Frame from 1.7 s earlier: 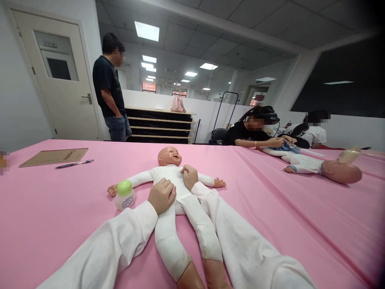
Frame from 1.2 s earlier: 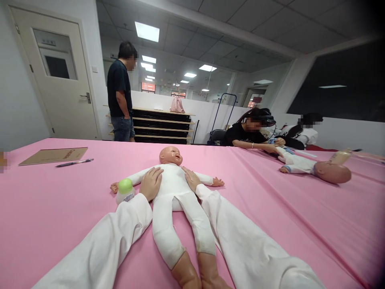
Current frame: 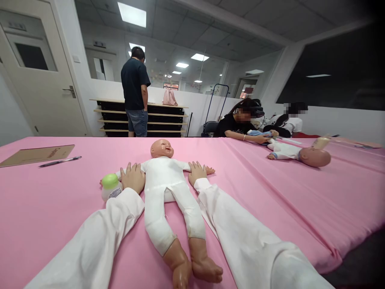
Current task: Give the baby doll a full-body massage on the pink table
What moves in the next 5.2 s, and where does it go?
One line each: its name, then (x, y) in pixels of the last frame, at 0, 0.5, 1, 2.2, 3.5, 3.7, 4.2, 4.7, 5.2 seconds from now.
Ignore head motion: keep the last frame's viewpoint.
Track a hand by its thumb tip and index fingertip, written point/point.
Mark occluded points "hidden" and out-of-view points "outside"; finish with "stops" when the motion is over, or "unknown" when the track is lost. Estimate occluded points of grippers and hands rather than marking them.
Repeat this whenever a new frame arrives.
left hand: (141, 171)/(141, 164) (142, 173)/(143, 166) (153, 195)/(158, 181) (159, 217)/(164, 198) (159, 229)/(172, 221) (156, 215)/(163, 195) (160, 230)/(172, 221) (155, 210)/(162, 192) (161, 232)/(171, 228)

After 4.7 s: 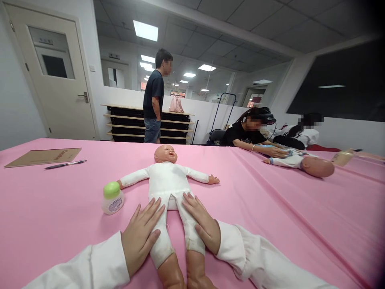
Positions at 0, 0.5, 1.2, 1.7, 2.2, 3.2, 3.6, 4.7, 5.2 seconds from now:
left hand: (158, 227)/(166, 206) (163, 258)/(175, 253) (165, 246)/(176, 225) (153, 241)/(166, 228) (158, 263)/(172, 257) (150, 260)/(164, 255) (151, 256)/(163, 251) (160, 235)/(170, 216) (157, 231)/(167, 213)
right hand: (194, 227)/(182, 204) (195, 256)/(179, 250) (190, 237)/(176, 225) (196, 228)/(184, 210) (195, 247)/(179, 236) (194, 234)/(181, 218) (195, 234)/(181, 218) (190, 222)/(180, 206) (195, 220)/(186, 202)

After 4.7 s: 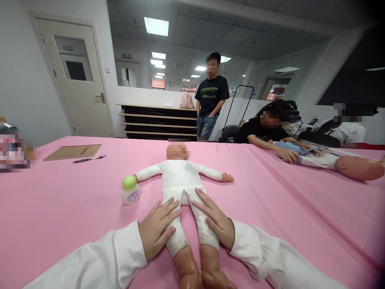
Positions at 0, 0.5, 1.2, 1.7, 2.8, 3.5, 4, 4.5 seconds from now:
left hand: (174, 227)/(183, 210) (171, 223)/(180, 207) (168, 241)/(182, 240) (171, 220)/(179, 205) (170, 239)/(180, 244) (157, 186)/(158, 182) unknown
right hand: (204, 218)/(193, 201) (209, 216)/(199, 197) (213, 252)/(193, 234) (204, 224)/(192, 202) (211, 257)/(191, 244) (210, 185)/(209, 182) (216, 169)/(212, 167) unknown

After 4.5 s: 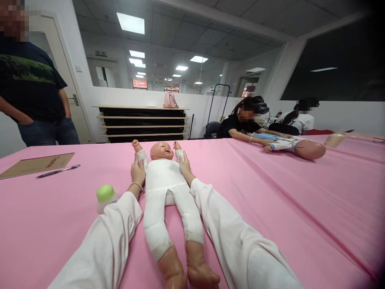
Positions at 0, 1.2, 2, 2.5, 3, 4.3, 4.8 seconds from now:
left hand: (142, 160)/(137, 153) (143, 163)/(143, 163) (144, 170)/(139, 161) (144, 189)/(146, 180) (143, 184)/(143, 169) (141, 160)/(146, 164) (141, 168)/(135, 160)

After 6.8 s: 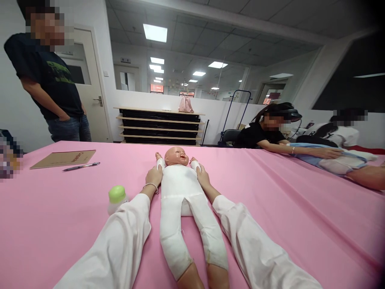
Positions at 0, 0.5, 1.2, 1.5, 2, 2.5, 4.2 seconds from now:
left hand: (159, 165)/(160, 171) (159, 168)/(154, 160) (162, 185)/(161, 171) (162, 173)/(160, 167) (158, 163)/(156, 168) (159, 164)/(154, 160) (158, 171)/(158, 166)
right hand: (197, 166)/(196, 163) (199, 174)/(202, 161) (202, 188)/(200, 183) (200, 175)/(202, 164) (199, 168)/(199, 160) (198, 169)/(199, 162) unknown

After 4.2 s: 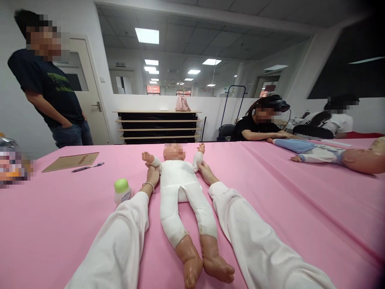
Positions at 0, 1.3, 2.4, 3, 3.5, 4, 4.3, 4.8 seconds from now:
left hand: (158, 165)/(158, 161) (155, 164)/(151, 159) (157, 165)/(154, 162) (158, 159)/(159, 170) (156, 161)/(148, 157) unknown

